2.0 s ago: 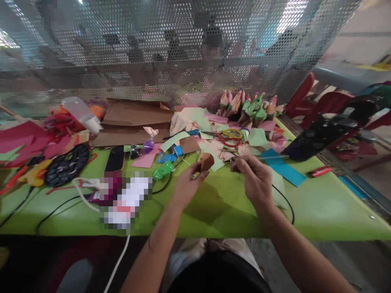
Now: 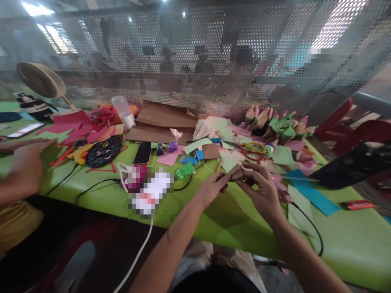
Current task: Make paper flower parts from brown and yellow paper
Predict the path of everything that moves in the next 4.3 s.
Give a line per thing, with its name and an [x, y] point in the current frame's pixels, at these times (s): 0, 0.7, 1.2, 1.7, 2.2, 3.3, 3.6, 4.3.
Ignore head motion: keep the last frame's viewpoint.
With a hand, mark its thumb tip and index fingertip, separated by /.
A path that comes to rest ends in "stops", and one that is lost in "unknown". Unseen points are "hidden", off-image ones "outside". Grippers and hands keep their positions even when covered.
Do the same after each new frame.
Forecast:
brown paper cone: [233, 174] [228, 150] [201, 137] [179, 149] [178, 153] stops
left hand: [234, 174]/[229, 184] [225, 168]/[223, 180] [249, 215]/[261, 205] [248, 216]/[257, 216] [255, 219]/[262, 216] [265, 240]/[258, 233] [259, 232]/[256, 228] [248, 212]/[251, 208]
right hand: [238, 179]/[237, 178] [231, 153]/[235, 152] [200, 135]/[203, 135] [183, 147]/[187, 141] [228, 141]/[224, 134] [227, 136]/[223, 134] [218, 141]/[216, 142] [228, 114]/[226, 112]

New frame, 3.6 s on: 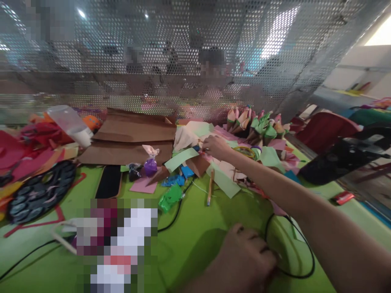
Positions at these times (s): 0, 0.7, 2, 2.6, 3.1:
pink paper rectangle: hidden [197, 119] [157, 156] stops
left hand: [274, 267]/[269, 260] [255, 239]/[257, 231] [276, 262]/[267, 260] [279, 271]/[271, 259] [278, 273]/[269, 259]
right hand: [205, 151]/[203, 152] [212, 121]/[209, 119] [211, 146]/[209, 145] [198, 147]/[198, 150] [213, 122]/[208, 121]

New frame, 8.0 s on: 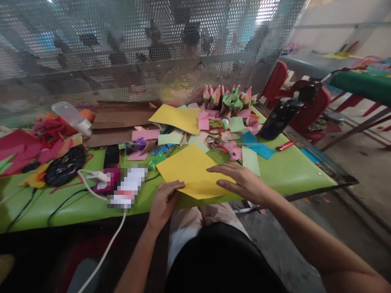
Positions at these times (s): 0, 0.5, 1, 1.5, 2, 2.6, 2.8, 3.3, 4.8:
yellow paper sheet: [192, 172] [192, 184] [199, 181] [198, 181] [194, 182] [196, 184] [197, 183] [197, 184] [193, 183]
left hand: [178, 190]/[184, 187] [167, 198]/[166, 196] [177, 200]/[178, 190] [170, 199]/[169, 206] [170, 198]/[171, 186] [170, 198]/[173, 189] [171, 199]/[174, 189] [174, 200]/[176, 189] [175, 192]/[180, 176]
right hand: [216, 182]/[206, 173] [226, 182]/[215, 176] [239, 185]/[229, 171] [219, 191]/[217, 191] [219, 184]/[212, 183] [221, 188]/[214, 185] [222, 190]/[215, 185] [221, 190]/[216, 186] [208, 192]/[201, 176]

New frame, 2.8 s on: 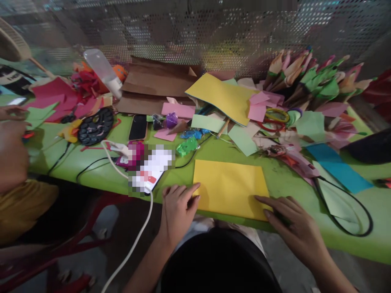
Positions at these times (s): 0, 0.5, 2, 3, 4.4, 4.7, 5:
yellow paper sheet: [231, 189] [232, 190] [225, 185] stops
left hand: [194, 195]/[200, 185] [197, 197]/[202, 186] [200, 190]/[210, 172] stops
right hand: [265, 210]/[255, 198] [265, 210]/[256, 200] [243, 203]/[237, 180] [243, 198]/[240, 174] [248, 196]/[245, 175] stops

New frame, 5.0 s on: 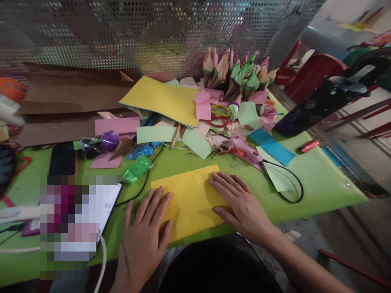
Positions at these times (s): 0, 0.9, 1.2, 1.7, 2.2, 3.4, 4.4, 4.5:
yellow paper sheet: [189, 202] [189, 202] [189, 202] [189, 203] [189, 203] [194, 194] [195, 194] [196, 197]
left hand: [164, 220]/[172, 194] [164, 221]/[176, 198] [165, 221]/[175, 198] [164, 221]/[175, 198] [167, 220]/[175, 198] [189, 230]/[202, 210] [184, 230]/[200, 213] [174, 234]/[192, 218]
right hand: [214, 205]/[206, 181] [214, 205]/[206, 181] [214, 206]/[207, 183] [213, 206]/[207, 183] [214, 205]/[208, 181] [224, 195]/[213, 176] [236, 233]/[226, 212] [235, 234]/[227, 214]

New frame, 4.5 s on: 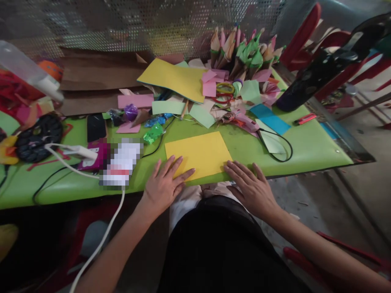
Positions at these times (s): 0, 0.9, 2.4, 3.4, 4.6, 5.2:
yellow paper sheet: [199, 156] [192, 151] stops
yellow-topped stack of paper: [175, 80] [175, 80] [175, 80] [169, 77] [157, 74] [157, 74]
light green paper strip: [167, 107] [167, 107] [167, 107] [167, 107] [173, 82] [159, 105]
left hand: [181, 181]/[195, 170] [175, 195]/[179, 175] [165, 194]/[165, 212] [189, 177]/[194, 161] [192, 179]/[195, 162] [187, 178]/[194, 161]
right hand: [229, 184]/[223, 166] [222, 182]/[216, 162] [238, 162]/[235, 166] [194, 98]/[191, 95] [181, 88]/[180, 88] [171, 111]/[160, 98]

